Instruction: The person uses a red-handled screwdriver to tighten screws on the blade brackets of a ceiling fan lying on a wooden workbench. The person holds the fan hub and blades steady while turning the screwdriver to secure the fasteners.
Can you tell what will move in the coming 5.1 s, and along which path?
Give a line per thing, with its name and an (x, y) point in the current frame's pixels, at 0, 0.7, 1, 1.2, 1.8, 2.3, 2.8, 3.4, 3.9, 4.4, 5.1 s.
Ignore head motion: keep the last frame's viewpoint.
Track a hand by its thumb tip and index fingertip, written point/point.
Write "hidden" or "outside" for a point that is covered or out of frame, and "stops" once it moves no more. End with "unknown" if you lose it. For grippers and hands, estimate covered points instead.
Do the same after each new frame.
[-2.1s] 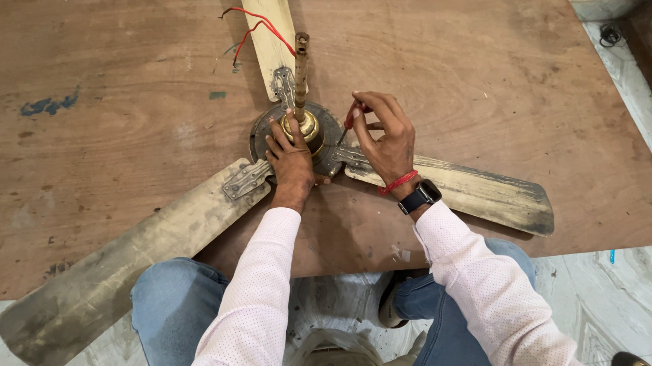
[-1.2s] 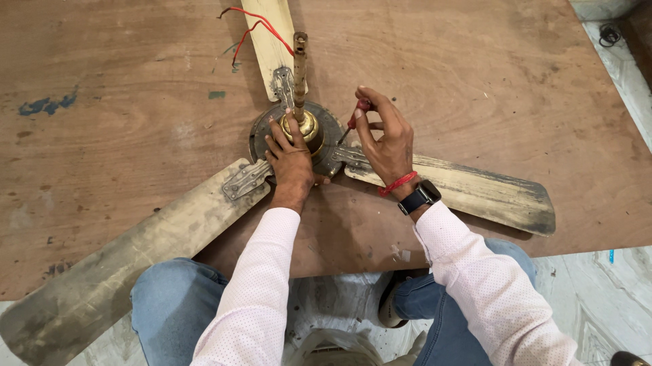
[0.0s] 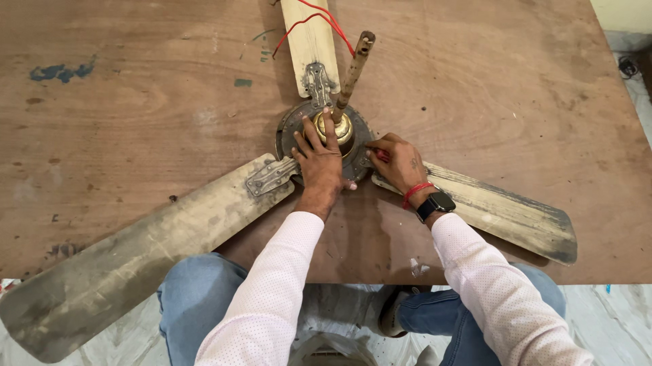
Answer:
red-handled screwdriver: (382, 156) (380, 155) (379, 160) (381, 162) (361, 217) (369, 199) (394, 152) (389, 135) (381, 136) stops
right hand: (370, 153)/(368, 145) (372, 155)/(366, 148) (371, 157)/(364, 149) (370, 158)/(365, 151) (355, 216)/(345, 211) (346, 201)/(358, 205) (412, 126)/(402, 124) (403, 119)/(408, 115) (378, 134)/(386, 114) (383, 133)/(389, 104) (380, 137)/(384, 108)

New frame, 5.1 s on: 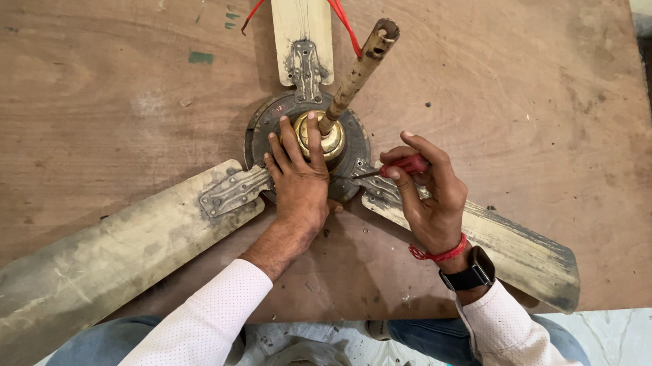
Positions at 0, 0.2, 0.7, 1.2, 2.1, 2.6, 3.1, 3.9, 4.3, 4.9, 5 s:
left hand: (337, 207)/(312, 116) (338, 205)/(312, 115) (338, 205)/(313, 117) (333, 205)/(315, 113) (330, 199)/(313, 114) (335, 201)/(310, 117) (336, 200)/(311, 116) (327, 198)/(313, 114) (325, 197)/(313, 114) (331, 200)/(314, 115) (333, 200)/(312, 116)
right hand: (391, 169)/(406, 134) (386, 167)/(409, 146) (380, 173)/(395, 154) (383, 170)/(386, 160) (387, 170)/(394, 150) (393, 167)/(406, 146) (387, 171)/(405, 145) (386, 169)/(406, 154) (389, 171)/(410, 158) (394, 165)/(412, 153) (396, 165)/(411, 151)

